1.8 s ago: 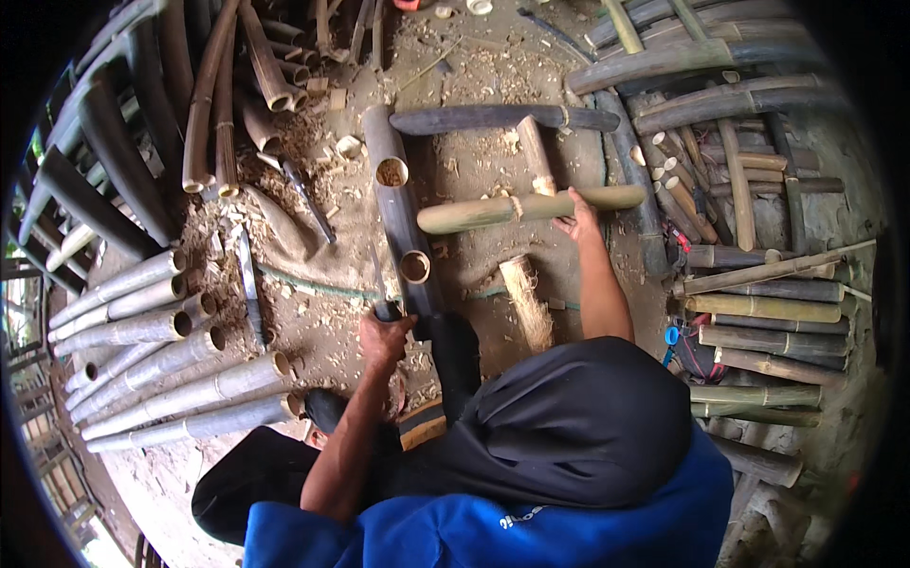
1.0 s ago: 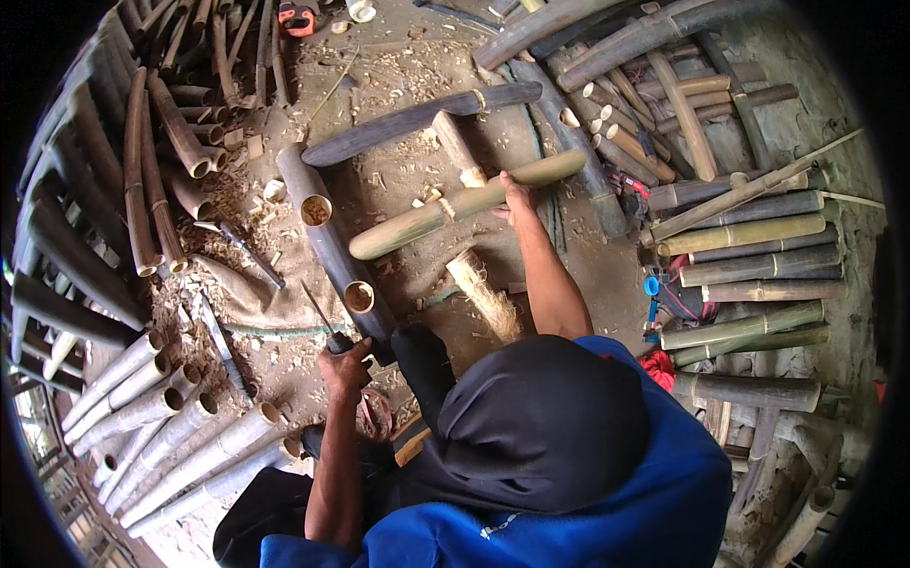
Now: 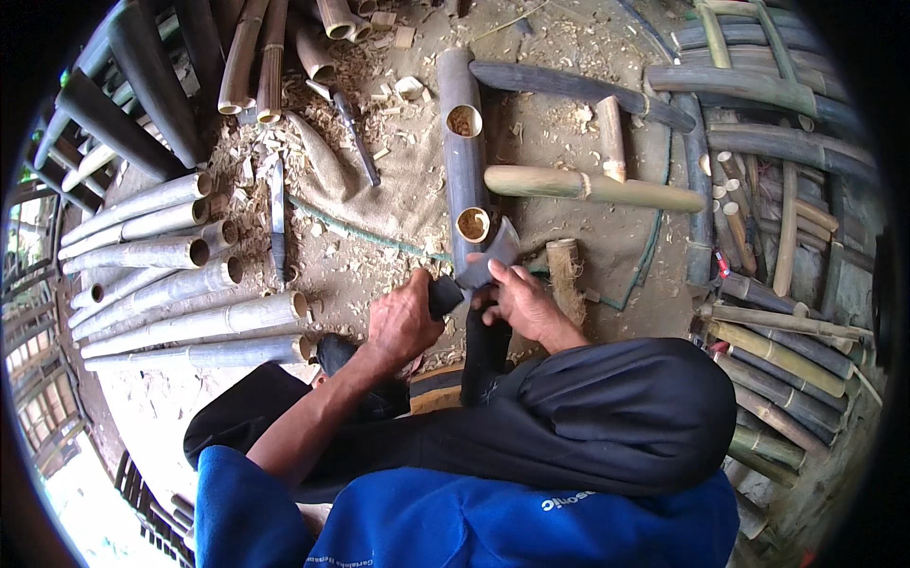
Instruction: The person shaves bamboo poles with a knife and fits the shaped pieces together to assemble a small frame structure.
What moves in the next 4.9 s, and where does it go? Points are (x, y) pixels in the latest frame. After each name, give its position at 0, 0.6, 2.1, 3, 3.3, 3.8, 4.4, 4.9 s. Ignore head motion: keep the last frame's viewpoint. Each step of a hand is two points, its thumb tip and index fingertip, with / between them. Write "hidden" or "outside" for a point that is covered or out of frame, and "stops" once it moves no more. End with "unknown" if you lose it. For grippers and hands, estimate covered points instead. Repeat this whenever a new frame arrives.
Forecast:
curved knife with black-wrapped handle: (455, 288) (409, 248) (414, 266) (457, 231) (508, 260) (519, 201) (537, 214) (536, 220)
left hand: (432, 315)/(419, 288) (376, 279)/(379, 261) (386, 291)/(383, 279) (422, 239)/(413, 243) (510, 323)/(525, 288) (524, 216)/(528, 158) (527, 213)/(542, 152) (540, 232)/(516, 154)
right hand: (495, 265)/(474, 265) (448, 239)/(435, 246) (440, 241)/(428, 246) (471, 230)/(453, 225) (501, 285)/(496, 272) (525, 212)/(512, 193) (530, 203)/(525, 184) (534, 227)/(518, 211)

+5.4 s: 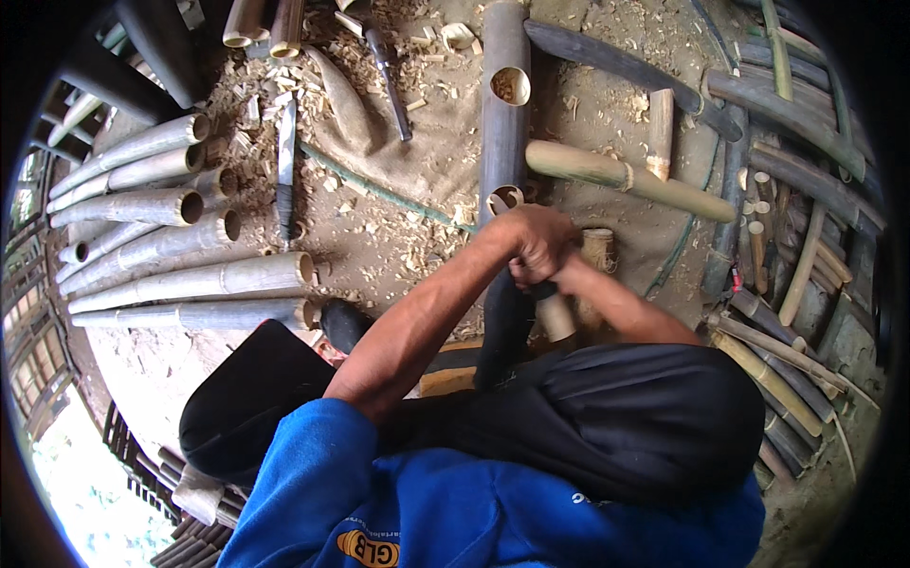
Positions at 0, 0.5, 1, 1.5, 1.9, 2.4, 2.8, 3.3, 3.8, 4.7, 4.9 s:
curved knife with black-wrapped handle: (532, 267) (533, 269) (520, 266) (447, 236) (466, 280) (459, 242) (513, 283) (435, 241) (447, 249) (572, 244) (560, 179)
left hand: (537, 270)/(567, 242) (543, 277)/(571, 247) (533, 271)/(571, 224) (419, 243)/(411, 235) (468, 313)/(454, 298) (423, 256)/(424, 241) (516, 315)/(492, 302) (406, 266)/(395, 254) (422, 277)/(407, 265) (567, 245)/(620, 213) (561, 203)/(565, 136)
right hand: (528, 255)/(520, 232) (524, 257)/(515, 238) (512, 229)/(509, 217) (484, 225)/(460, 230) (484, 231)/(477, 249) (484, 232)/(459, 236) (506, 239)/(502, 261) (472, 216)/(454, 221) (467, 214)/(454, 223) (558, 232)/(560, 211) (549, 185)/(547, 175)

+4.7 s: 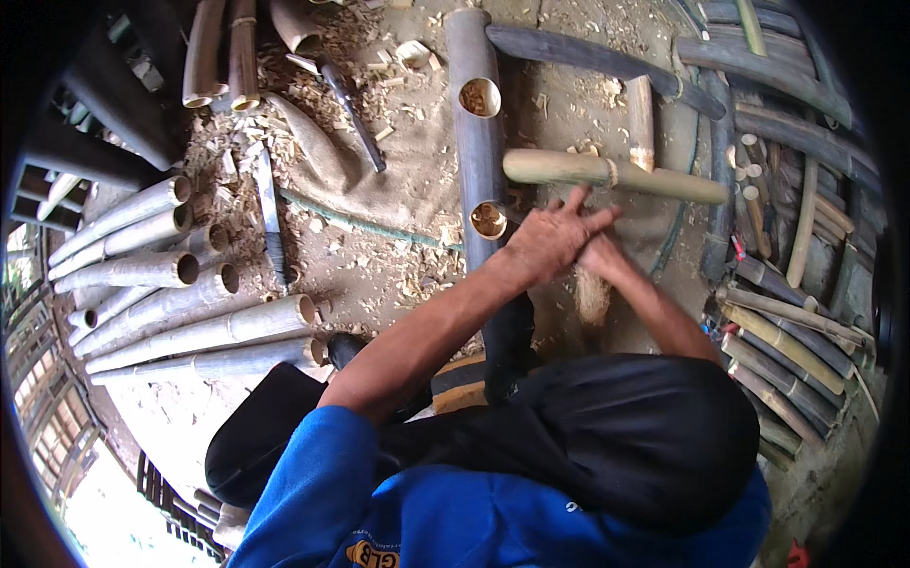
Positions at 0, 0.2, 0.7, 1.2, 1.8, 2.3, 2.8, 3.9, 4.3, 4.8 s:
curved knife with black-wrapped handle: (566, 247) (546, 186) (575, 227) (536, 168) (572, 230) (557, 226) (520, 288) (509, 302) (463, 306) (471, 238)
left hand: (562, 249)/(611, 210) (548, 210)/(542, 142) (568, 240)/(601, 198) (525, 191)/(483, 124) (573, 249)/(574, 157) (559, 251)/(562, 181) (518, 287)/(566, 225) (515, 343)/(485, 332) (479, 344)/(449, 330) (436, 249)/(427, 244)
right hand: (551, 236)/(550, 215) (535, 192)/(531, 182) (561, 219)/(562, 199) (513, 181)/(518, 176) (563, 239)/(546, 216) (540, 242)/(530, 223) (500, 251)/(494, 234) (499, 248)/(498, 272) (468, 256)/(470, 271) (487, 219)/(467, 224)

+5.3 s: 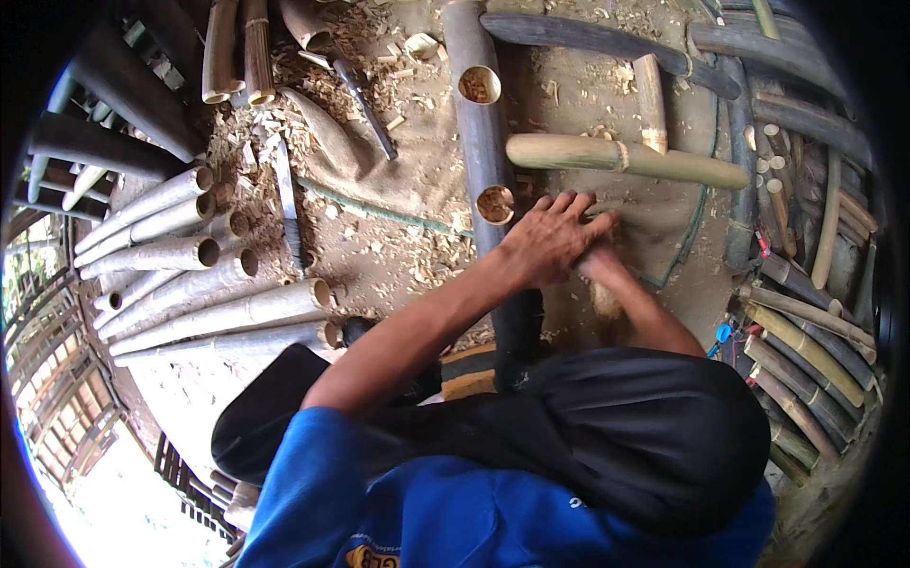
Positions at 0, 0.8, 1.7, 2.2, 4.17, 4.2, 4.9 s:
curved knife with black-wrapped handle: (569, 244) (564, 223) (650, 236) (649, 257) stops
metal chisel with wooden handle: (363, 102) (363, 102) (363, 102) (359, 98) (454, 209) (451, 202) (445, 229)
frayed wooden log mallet: (606, 294) (606, 294) (606, 294) (607, 281) (360, 336) (306, 330) (318, 328)
left hand: (570, 254)/(612, 210) (573, 240)/(584, 166) (343, 106)/(331, 110) (369, 104)/(350, 96) (448, 157)/(441, 143) (445, 161)/(437, 148) (469, 199)/(474, 204)
right hand: (552, 243)/(556, 217) (560, 239)/(547, 212) (646, 247)/(656, 231) (589, 317)/(629, 298) (524, 230)/(388, 189) (492, 239)/(354, 197) (486, 248)/(389, 174)

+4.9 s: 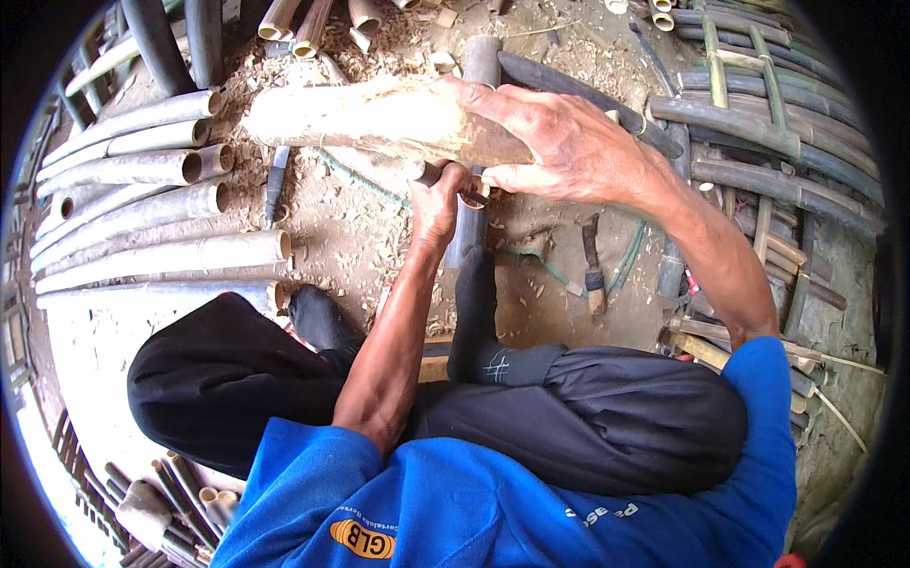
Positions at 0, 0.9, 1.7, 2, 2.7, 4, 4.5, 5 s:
metal chisel with wooden handle: (444, 183) (441, 181) (459, 192) (435, 157) (534, 215) (514, 201) (520, 162) (522, 173)
frayed wooden log mallet: (405, 124) (384, 123) (434, 152) (422, 77) (579, 98) (661, 255) (617, 257) (633, 207)
left hand: (466, 168)/(467, 175) (445, 164)/(451, 172) (453, 158)/(447, 144) (429, 125)/(432, 132) (561, 234)/(558, 213) (543, 222)/(540, 205) (556, 180)/(536, 180) (550, 197)/(544, 195)
right hand: (502, 169)/(455, 88) (499, 166)/(432, 79) (538, 190)/(477, 123) (516, 141)/(473, 42) (612, 208)/(640, 125) (612, 285)/(640, 263) (602, 277)/(619, 256) (597, 249)/(630, 223)

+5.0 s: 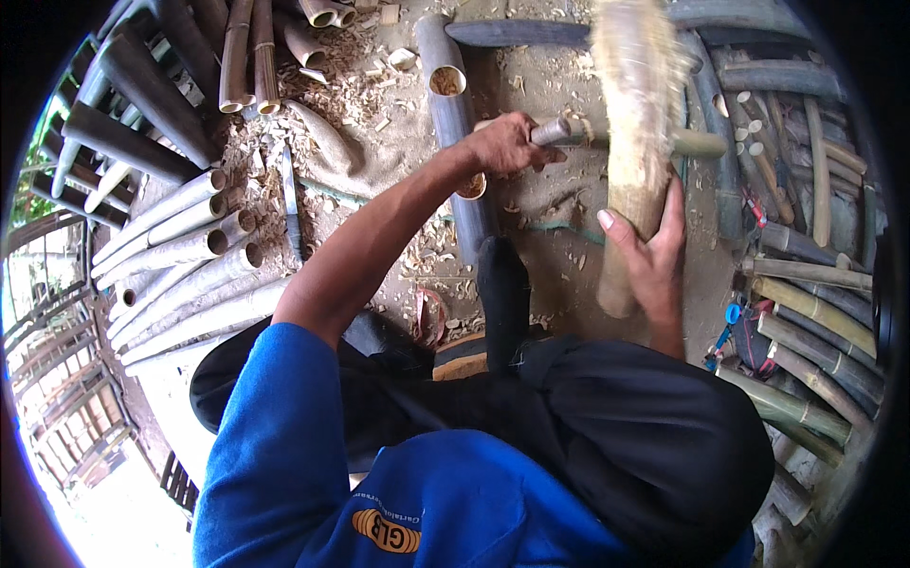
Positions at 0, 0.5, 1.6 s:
metal chisel with wooden handle: (512, 146) (367, 158) (349, 129)
frayed wooden log mallet: (637, 149) (588, 250) (555, 243)
dark bamboo pole with two holes: (454, 128) (454, 128) (453, 147)
left hand: (554, 161)/(550, 159) (366, 127)/(365, 129) (489, 233)/(447, 218)
right hand: (602, 214)/(642, 169) (600, 292)/(621, 256) (602, 116)/(621, 105)

